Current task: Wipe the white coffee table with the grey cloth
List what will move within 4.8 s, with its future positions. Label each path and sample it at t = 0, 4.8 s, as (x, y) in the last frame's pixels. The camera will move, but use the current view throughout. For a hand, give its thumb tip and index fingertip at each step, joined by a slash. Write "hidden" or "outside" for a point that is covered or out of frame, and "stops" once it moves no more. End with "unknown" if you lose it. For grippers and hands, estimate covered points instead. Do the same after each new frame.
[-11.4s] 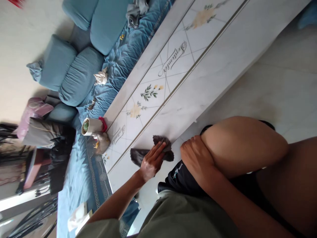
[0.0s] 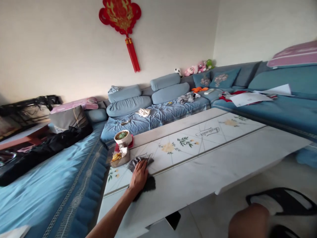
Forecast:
grey cloth: (142, 175) (213, 154)
left hand: (145, 169)/(148, 161) (220, 154)/(223, 146)

